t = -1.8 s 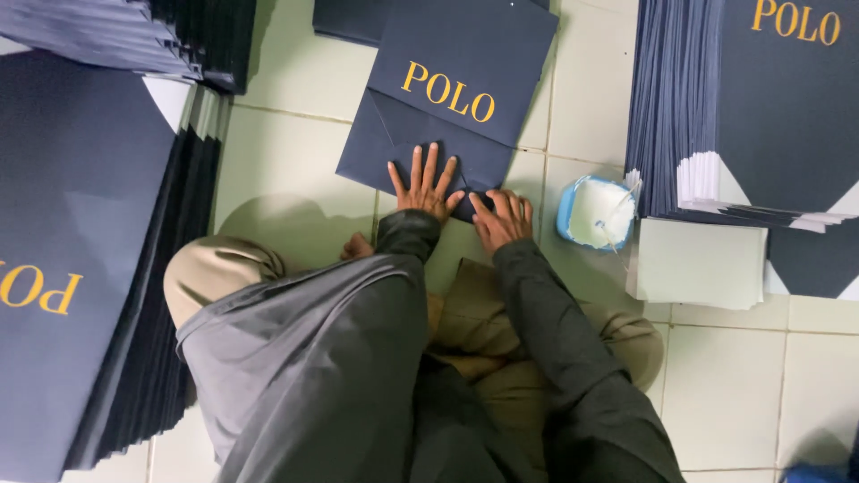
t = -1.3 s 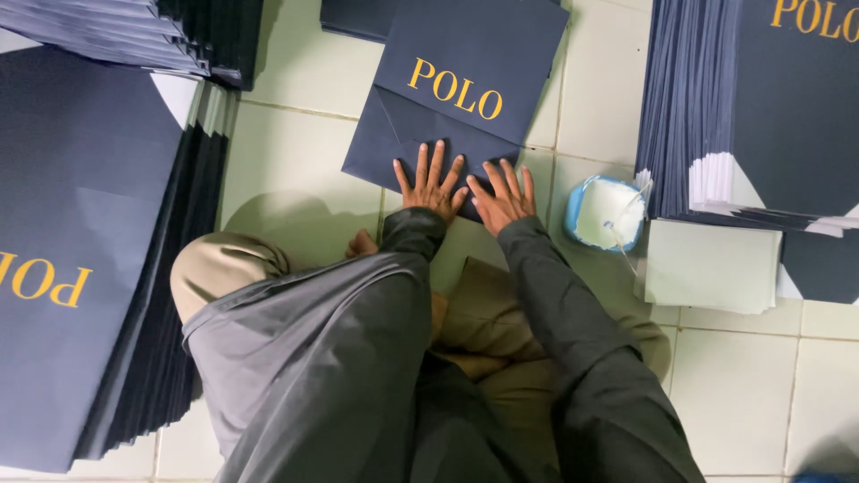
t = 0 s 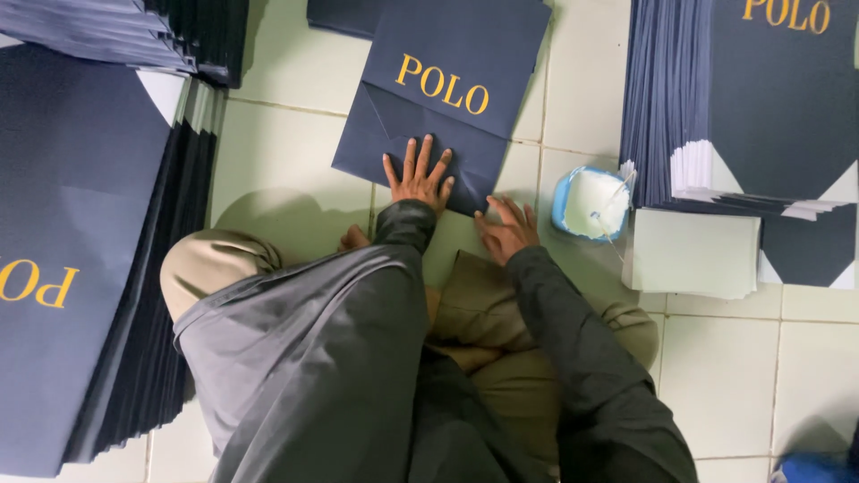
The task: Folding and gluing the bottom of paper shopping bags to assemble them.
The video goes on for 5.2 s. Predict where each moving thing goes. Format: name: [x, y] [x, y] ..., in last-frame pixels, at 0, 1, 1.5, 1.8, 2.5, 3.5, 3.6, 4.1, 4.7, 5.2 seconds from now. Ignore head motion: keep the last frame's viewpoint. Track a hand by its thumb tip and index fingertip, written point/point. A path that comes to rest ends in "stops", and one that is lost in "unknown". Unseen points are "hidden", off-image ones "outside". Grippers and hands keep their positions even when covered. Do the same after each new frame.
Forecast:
left hand: [450, 180]/[449, 152] [451, 208]/[456, 178] [449, 179]/[458, 167] [437, 182]/[450, 173] [428, 191]/[449, 174] [454, 202]/[447, 175] [456, 204]/[447, 175] [458, 207]/[449, 171] [453, 216]/[444, 165] [450, 217]/[440, 164]
right hand: [483, 233]/[473, 215] [473, 229]/[472, 195] [475, 221]/[467, 193] [469, 221]/[463, 194] [471, 219]/[460, 193] [479, 223]/[463, 208] [476, 220]/[463, 208] [472, 212]/[456, 199] [468, 211]/[453, 190] [465, 190]/[447, 171]

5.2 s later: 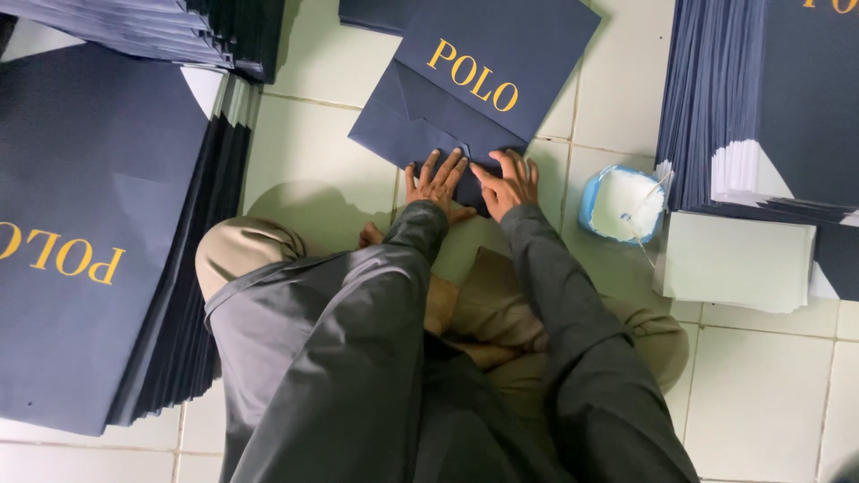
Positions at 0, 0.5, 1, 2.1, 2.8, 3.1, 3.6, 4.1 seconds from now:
left hand: [471, 212]/[464, 159] [463, 199]/[464, 157] [471, 189]/[471, 156] [472, 192]/[472, 158] [464, 172]/[469, 142] [437, 147]/[429, 112] [430, 149]/[426, 120] [434, 152]/[424, 120]
right hand: [488, 185]/[470, 166] [488, 209]/[476, 190] [483, 198]/[482, 171] [490, 173]/[491, 152] [478, 173]/[475, 145] [475, 174]/[469, 150] [464, 170]/[462, 143] [460, 170]/[462, 138]

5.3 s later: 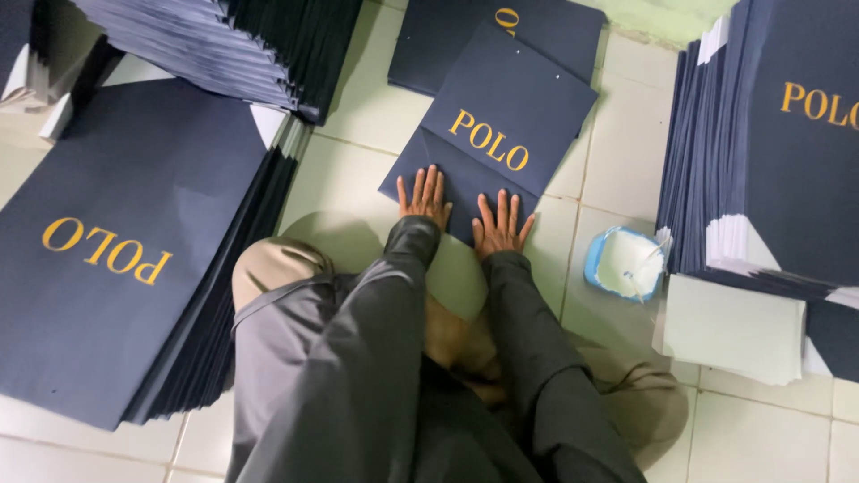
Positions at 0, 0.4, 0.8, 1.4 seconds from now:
left hand: [449, 206]/[441, 173] [449, 168]/[429, 137] [487, 213]/[481, 180] [488, 227]/[489, 195]
right hand: [475, 222]/[481, 196] [473, 219]/[482, 194] [494, 224]/[537, 189] [492, 240]/[523, 200]

